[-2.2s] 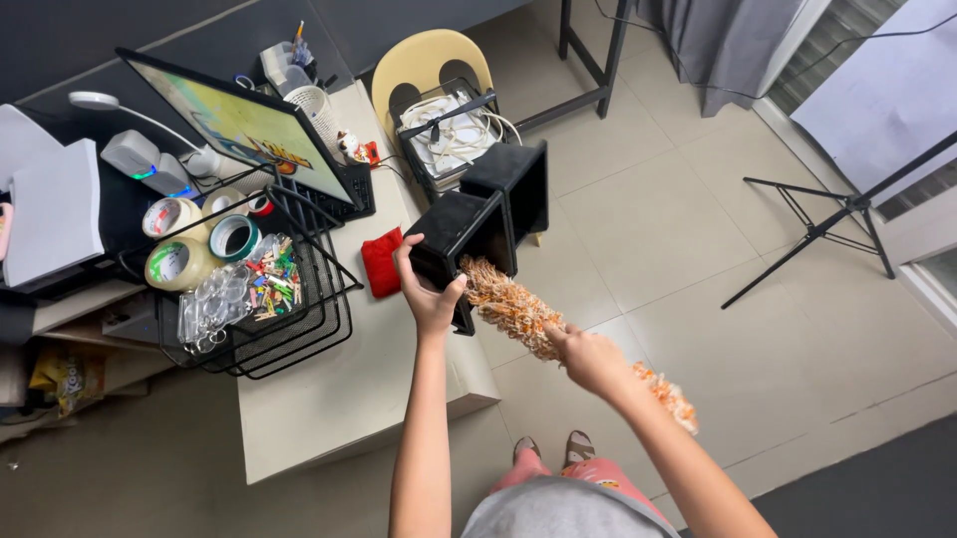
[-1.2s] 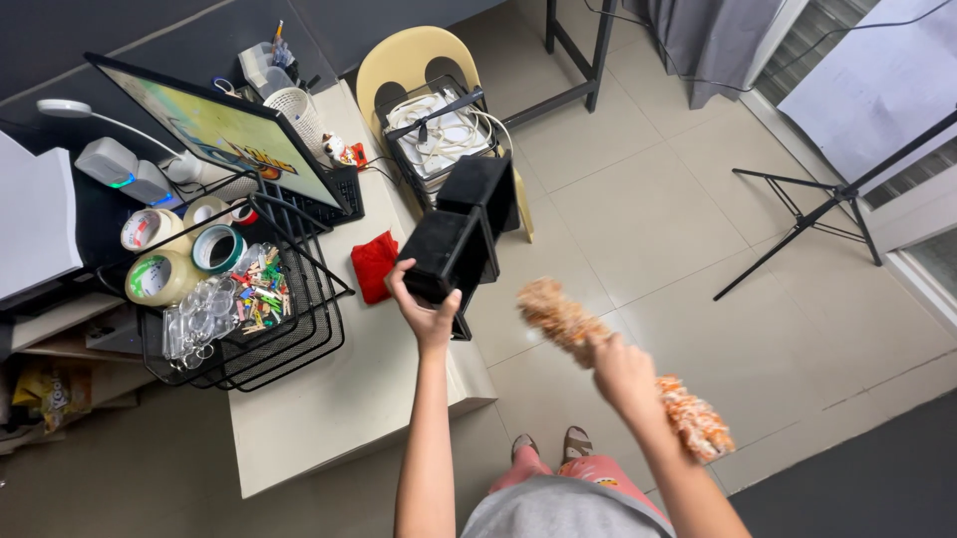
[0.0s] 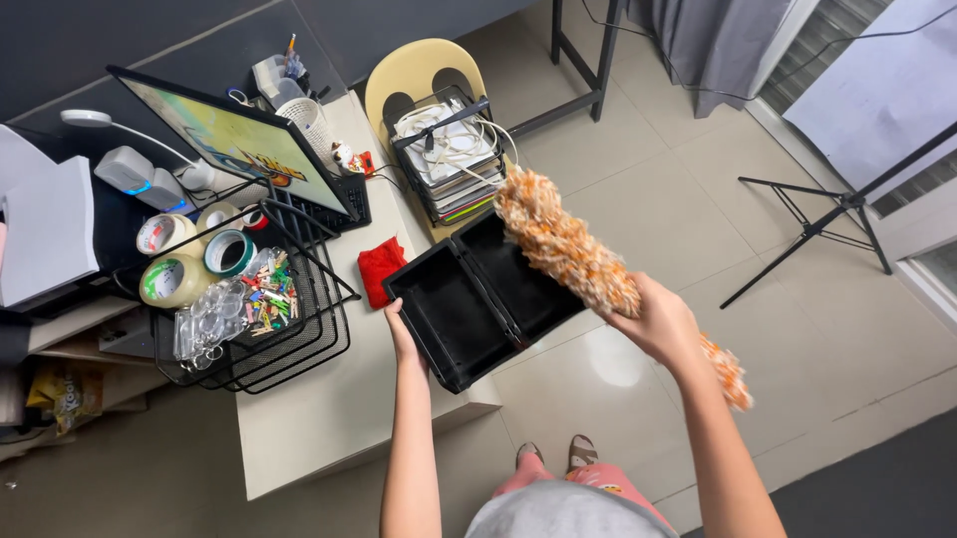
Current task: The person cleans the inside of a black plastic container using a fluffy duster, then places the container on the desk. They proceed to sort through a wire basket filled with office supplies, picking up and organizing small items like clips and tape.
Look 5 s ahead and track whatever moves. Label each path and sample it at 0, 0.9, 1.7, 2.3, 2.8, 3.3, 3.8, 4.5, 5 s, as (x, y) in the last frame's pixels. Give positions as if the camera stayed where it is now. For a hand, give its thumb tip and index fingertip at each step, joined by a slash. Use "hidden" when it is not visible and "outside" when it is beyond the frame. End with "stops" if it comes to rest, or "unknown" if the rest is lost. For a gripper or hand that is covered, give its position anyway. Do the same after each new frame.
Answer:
black plastic two-compartment container: (481, 293) (505, 297) (491, 292) (512, 294) (503, 284) (489, 274) (492, 271) (489, 254) (483, 238)
orange and white fluffy duster: (625, 293) (589, 283) (585, 327) (596, 319) (611, 310) (619, 320) (613, 321) (648, 326) (636, 325)
left hand: (394, 301)/(414, 291) (400, 292)/(403, 282) (480, 308)/(462, 303) (464, 289)/(471, 287) (472, 286)/(451, 272) (478, 280)/(443, 255) (468, 276)/(453, 261) (475, 296)/(436, 255) (474, 292)/(428, 246)
right hand: (604, 315)/(623, 279) (576, 307)/(574, 295) (565, 331)/(574, 324) (589, 321)/(567, 307) (605, 313)/(579, 304) (608, 313)/(588, 304) (596, 312)/(583, 307) (609, 321)/(588, 308) (606, 323)/(574, 308)

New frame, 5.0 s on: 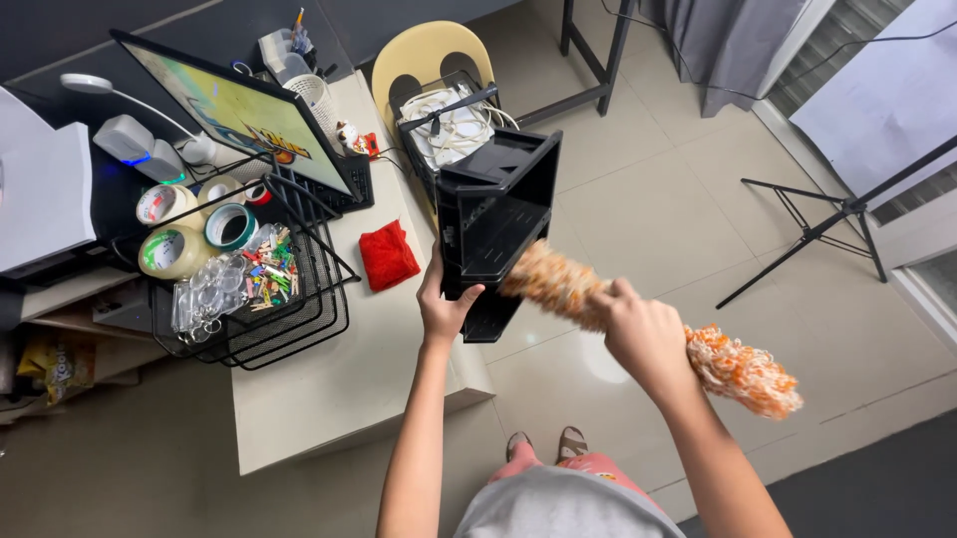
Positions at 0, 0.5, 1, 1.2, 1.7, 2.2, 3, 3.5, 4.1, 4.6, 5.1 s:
black plastic two-compartment container: (495, 232) (480, 221) (475, 216) (471, 216) (489, 228) (499, 234) (497, 234) (477, 234) (500, 232) (500, 202) (491, 182)
orange and white fluffy duster: (646, 327) (637, 320) (608, 349) (644, 313) (609, 327) (617, 337) (647, 362) (664, 329) (647, 340) (668, 342) (652, 351)
left hand: (484, 286)/(438, 238) (468, 280)/(426, 232) (457, 274)/(423, 238) (446, 266)/(422, 240) (446, 258)/(436, 242) (455, 260)/(442, 242) (457, 262)/(436, 245) (435, 268)/(439, 251) (467, 284)/(450, 251) (480, 285)/(437, 227) (498, 258)/(441, 216)
right hand: (615, 324)/(584, 307) (615, 308)/(597, 287) (589, 327)/(568, 305) (603, 311)/(582, 293) (592, 305)/(577, 290) (580, 327)/(550, 311) (607, 364)/(579, 335) (633, 320)/(622, 293) (620, 347)/(579, 326) (635, 344)/(596, 319) (624, 353)/(592, 323)

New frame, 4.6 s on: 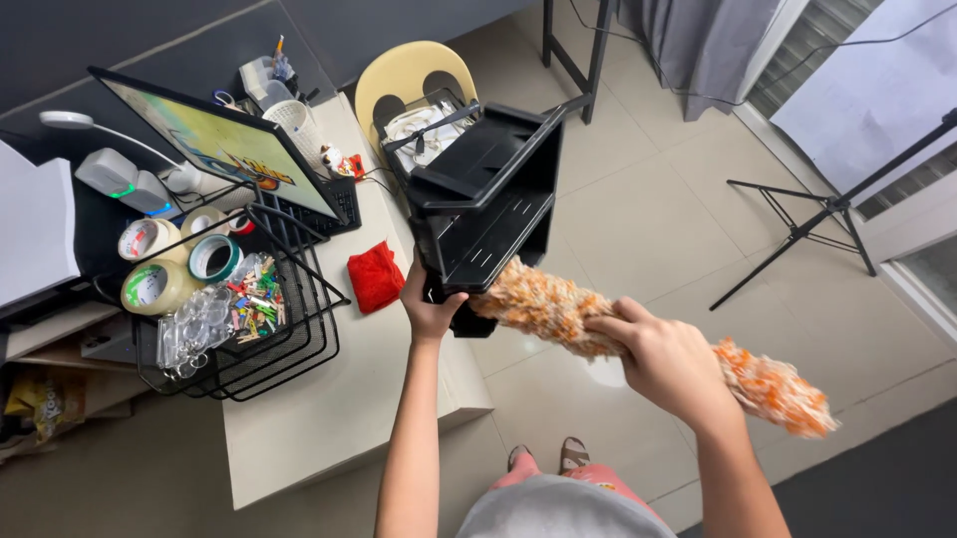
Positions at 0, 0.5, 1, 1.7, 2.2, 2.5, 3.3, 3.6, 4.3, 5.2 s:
black plastic two-compartment container: (484, 212) (474, 193) (457, 231) (421, 393) (373, 463) (366, 445) (424, 368) (420, 340) (356, 292) (333, 307)
orange and white fluffy duster: (648, 347) (633, 356) (631, 341) (503, 357) (360, 391) (319, 384) stops
folded red cloth: (375, 276) (375, 276) (375, 276) (375, 276) (375, 276) (375, 276) (380, 273) (392, 229) (432, 217) (409, 266)
left hand: (468, 295)/(423, 240) (485, 268)/(427, 229) (477, 279)/(417, 253) (389, 423)/(371, 417) (322, 534)/(354, 501) (313, 514)/(345, 478) (398, 412)/(392, 413) (399, 384)/(387, 385) (348, 337)/(326, 342) (363, 342)/(305, 358)
right hand: (624, 347)/(585, 324) (615, 356)/(581, 328) (598, 337)/(575, 319) (523, 359)/(512, 333) (406, 386)/(385, 378) (405, 365)/(384, 354) (397, 276)/(402, 277) (419, 238)/(418, 233) (465, 206)/(447, 202) (422, 265)/(415, 255)

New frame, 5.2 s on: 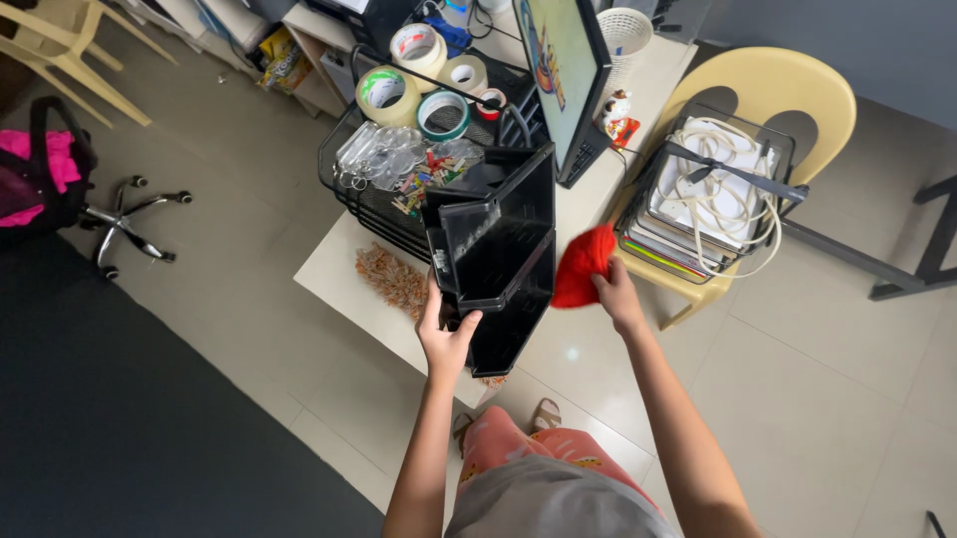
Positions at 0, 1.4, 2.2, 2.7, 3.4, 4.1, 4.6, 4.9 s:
black plastic two-compartment container: (493, 254) (458, 281) (582, 317) (586, 314) (572, 313) (574, 314) (574, 309) (571, 285)
orange and white fluffy duster: (414, 297) (519, 431) outside outside outside outside outside outside
folded red cloth: (583, 267) hidden (445, 332) stops
left hand: (480, 307)/(434, 266) (431, 324)/(405, 267) (526, 339)/(529, 268) (534, 340)/(533, 267) (535, 333)/(530, 269) (526, 337)/(522, 268) (523, 334)/(521, 263) (524, 326)/(515, 256)
right hand: (594, 273)/(599, 257) (574, 485)/(569, 482) (586, 525)/(600, 500) (644, 507)/(660, 488) outside/(682, 502) (553, 496)/(563, 456) (600, 484)/(611, 463) (550, 503)/(564, 466)

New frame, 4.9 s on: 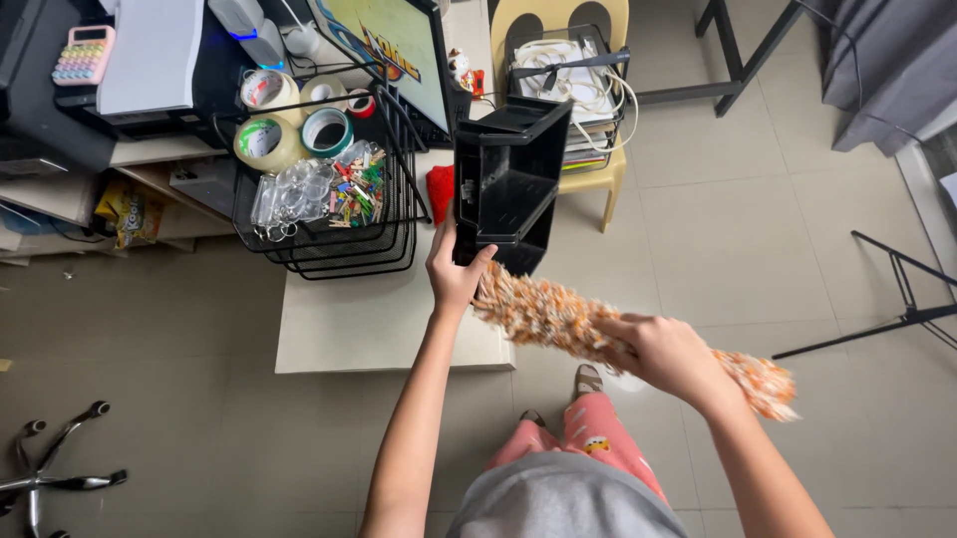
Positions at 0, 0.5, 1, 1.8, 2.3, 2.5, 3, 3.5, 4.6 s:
black plastic two-compartment container: (508, 191) (468, 153) (483, 137) (444, 124) (434, 110) (430, 96) (438, 87) (463, 96) (524, 172)
orange and white fluffy duster: (628, 339) (603, 351) (610, 355) (674, 331) (562, 295) (559, 319) (576, 326) (626, 276) (669, 294)
left hand: (497, 245)/(454, 202) (492, 219)/(428, 199) (513, 205)/(451, 188) (472, 196)/(409, 191) (496, 211)/(423, 218) (460, 195)/(401, 205) (470, 177)/(404, 179) (479, 201)/(412, 180) (486, 221)/(456, 193)
right hand: (608, 352)/(597, 323) (594, 357)/(587, 323) (595, 370)/(598, 320) (676, 365)/(682, 340) (572, 321)/(580, 274) (574, 355)/(575, 313) (587, 366)/(591, 331) (643, 312)/(638, 266) (658, 307)/(632, 279)

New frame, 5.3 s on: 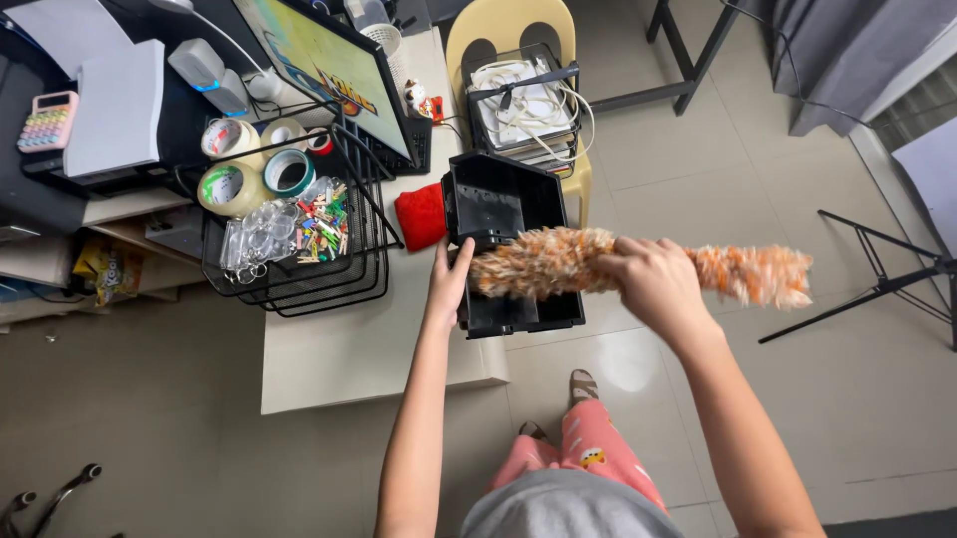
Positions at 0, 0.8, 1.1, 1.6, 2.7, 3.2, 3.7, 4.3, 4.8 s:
black plastic two-compartment container: (511, 242) (499, 230) (503, 229) (518, 213) (467, 199) (495, 198) (501, 218) (505, 218) (495, 211)
orange and white fluffy duster: (640, 267) (644, 321) (631, 322) (629, 328) (637, 331) (585, 329) (595, 304) (616, 316) (651, 316)
left hand: (469, 241)/(457, 229) (487, 246)/(450, 212) (495, 249)/(454, 210) (512, 272)/(466, 217) (471, 246)/(420, 194) (493, 255)/(443, 194) (483, 243)/(446, 192) (488, 242)/(452, 194) (487, 242)/(443, 193)
right hand: (625, 283)/(598, 271) (619, 316)/(596, 303) (606, 309)/(586, 287) (588, 318)/(579, 292) (630, 344)/(641, 338) (558, 330)/(560, 300) (587, 306)/(566, 289) (590, 305)/(578, 286) (606, 309)/(592, 293)

